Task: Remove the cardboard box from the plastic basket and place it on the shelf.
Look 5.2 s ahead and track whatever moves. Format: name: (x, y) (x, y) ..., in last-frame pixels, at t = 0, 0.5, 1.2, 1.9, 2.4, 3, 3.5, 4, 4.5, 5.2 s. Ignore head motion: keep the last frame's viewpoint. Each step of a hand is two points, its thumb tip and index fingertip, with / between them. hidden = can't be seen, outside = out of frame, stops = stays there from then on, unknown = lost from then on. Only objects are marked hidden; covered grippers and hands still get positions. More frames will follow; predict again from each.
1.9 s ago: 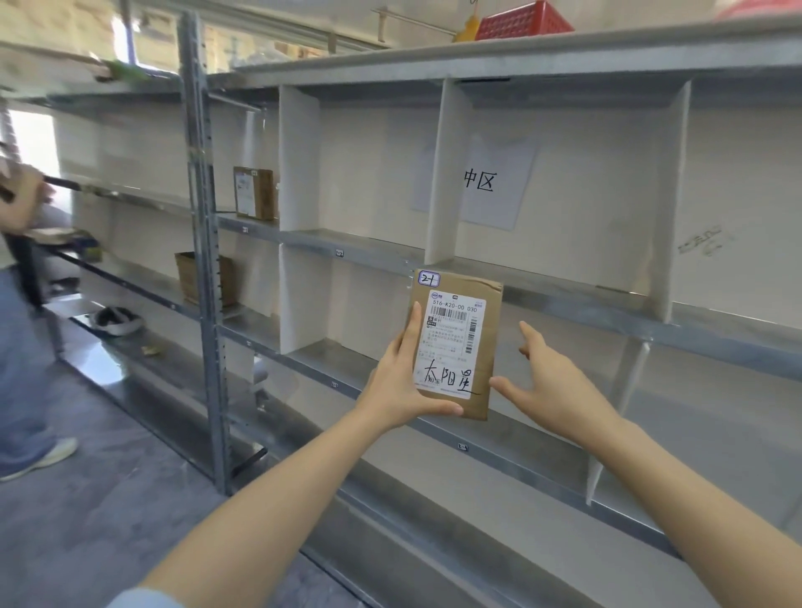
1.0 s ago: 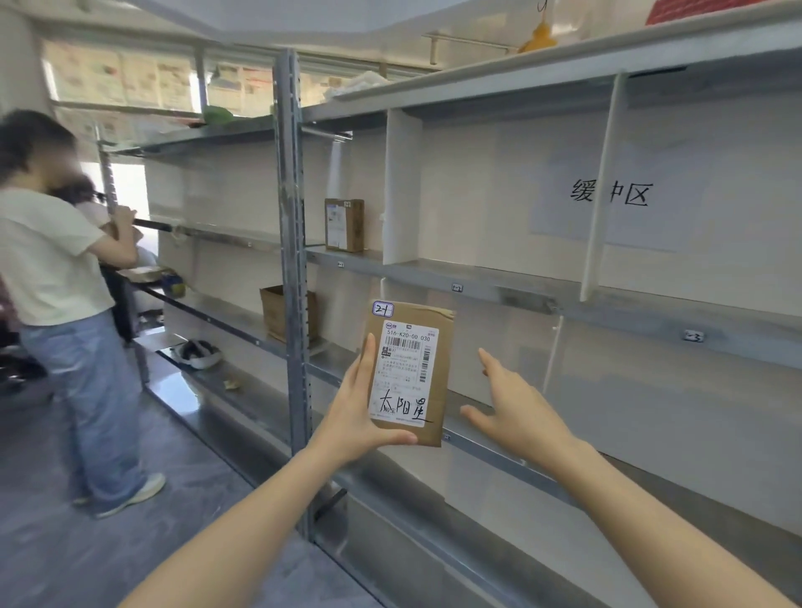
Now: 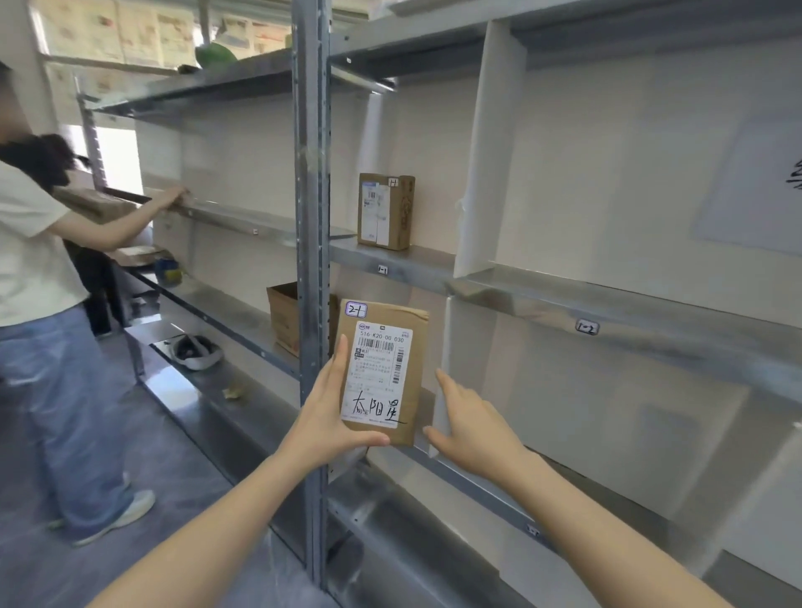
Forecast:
cardboard box labeled 2-1: (381, 372) (349, 348) (367, 336) (375, 346) (377, 349) (375, 354) (365, 352) (365, 343) (365, 343) hidden
left hand: (396, 436)/(344, 330) (346, 395)/(325, 311) (357, 371)/(350, 307) (364, 382)/(356, 324) (372, 385)/(357, 332) (369, 391)/(352, 340) (362, 383)/(346, 337) (346, 344)/(361, 330) (412, 333)/(437, 322) unknown
right hand: (424, 421)/(439, 360) (374, 388)/(396, 345) (377, 374)/(403, 344) (373, 381)/(395, 350) (376, 379)/(393, 352) (371, 392)/(389, 360) (375, 383)/(387, 362) (362, 344)/(382, 322) (428, 367)/(468, 334) unknown

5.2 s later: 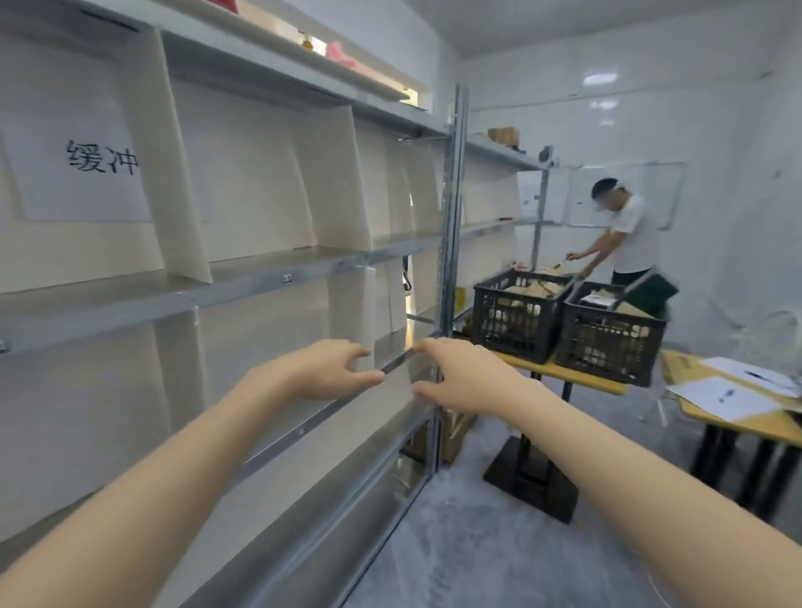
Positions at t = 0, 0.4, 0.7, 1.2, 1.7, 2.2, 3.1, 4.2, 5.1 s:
cardboard box labeled 1-2: hidden hidden (552, 289) (552, 289) (552, 289) (552, 289) (552, 289) (547, 288) (529, 264)
left hand: (386, 373)/(372, 346) (493, 310)/(486, 293) (533, 298)/(530, 284) (544, 274)/(542, 267) (535, 265)/(533, 259) (536, 263)/(534, 258) (547, 277)/(548, 272) (540, 282)/(539, 276) (524, 264)/(521, 255)
right hand: (411, 381)/(410, 337) (497, 321)/(500, 294) (529, 307)/(535, 286) (562, 278)/(567, 263) (552, 268)/(557, 259) (553, 267)/(558, 259) (552, 287)/(556, 276) (545, 295)/(545, 277) (526, 272)/(542, 253)

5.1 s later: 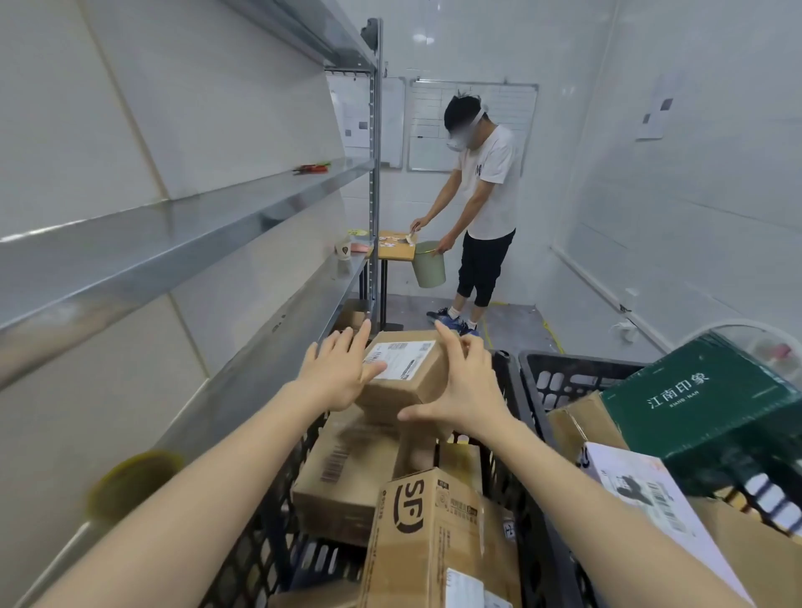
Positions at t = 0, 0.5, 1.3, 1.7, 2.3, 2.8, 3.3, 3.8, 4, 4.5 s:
cardboard box labeled 1-2: (401, 374) (387, 409) (377, 416) (374, 416) (381, 408) (379, 395) (363, 345) (354, 334) (356, 336) (392, 372)
left hand: (381, 358)/(364, 317) (378, 399)/(353, 356) (381, 412)/(344, 371) (393, 420)/(347, 366) (404, 420)/(367, 363) (396, 423)/(375, 356) (387, 384)/(337, 298) (380, 379)/(333, 287) (382, 387)/(332, 286) (420, 430)/(322, 301)
right hand: (395, 413)/(437, 319) (378, 441)/(416, 363) (393, 413)/(405, 358) (389, 418)/(397, 356) (386, 422)/(402, 347) (389, 412)/(404, 342) (402, 367)/(419, 305) (396, 352)/(409, 299) (404, 352)/(415, 299) (461, 390)/(448, 316)

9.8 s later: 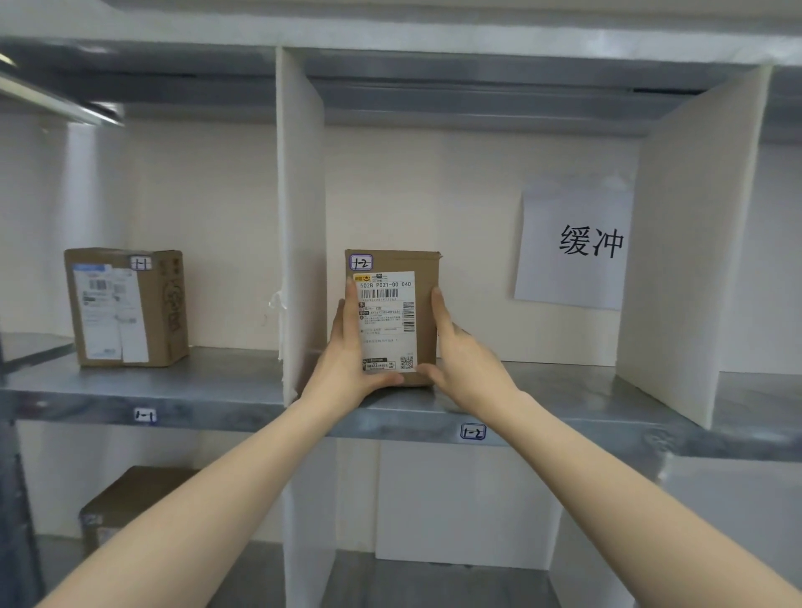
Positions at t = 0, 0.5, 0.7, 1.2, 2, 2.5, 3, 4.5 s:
left hand: (410, 376)/(349, 275) (399, 374)/(328, 275) (397, 360)/(356, 289) (521, 364)/(499, 334) unknown
right hand: (420, 365)/(439, 286) (423, 358)/(447, 282) (435, 344)/(458, 274) (577, 382)/(585, 334) unknown

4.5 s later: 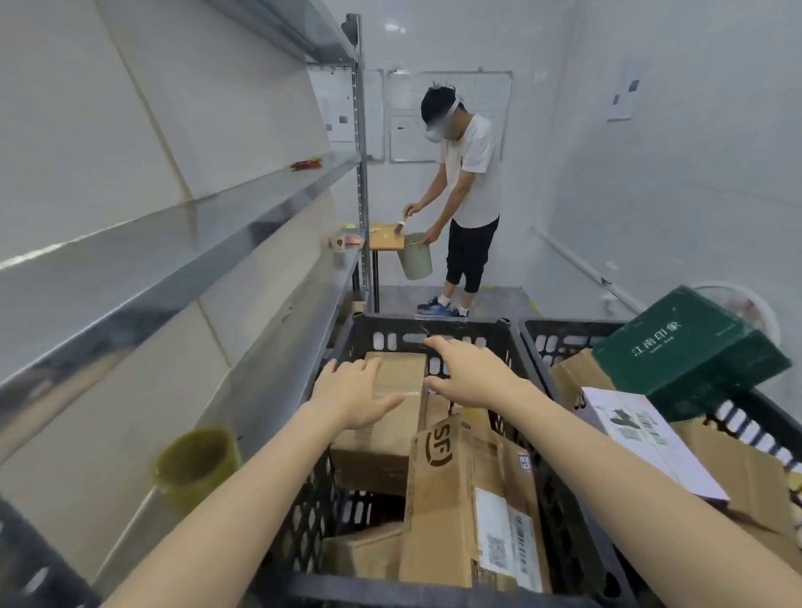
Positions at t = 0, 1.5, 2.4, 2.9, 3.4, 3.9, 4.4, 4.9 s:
long tan cardboard box with printed barcode: (381, 420) (386, 403) (394, 356) (389, 359) (390, 327) (395, 343) (399, 361) (398, 346)
left hand: (407, 387)/(381, 353) (400, 358)/(374, 342) (406, 309)/(358, 271) (402, 301)/(348, 272) (387, 278)/(352, 277) (388, 287)/(365, 286) (397, 301)/(358, 290) (388, 295)/(373, 306)
right hand: (422, 378)/(421, 333) (399, 378)/(419, 331) (404, 324)/(432, 274) (397, 320)/(419, 264) (395, 302)/(417, 259) (400, 318)/(434, 260) (400, 342)/(442, 283) (391, 335)/(441, 277)

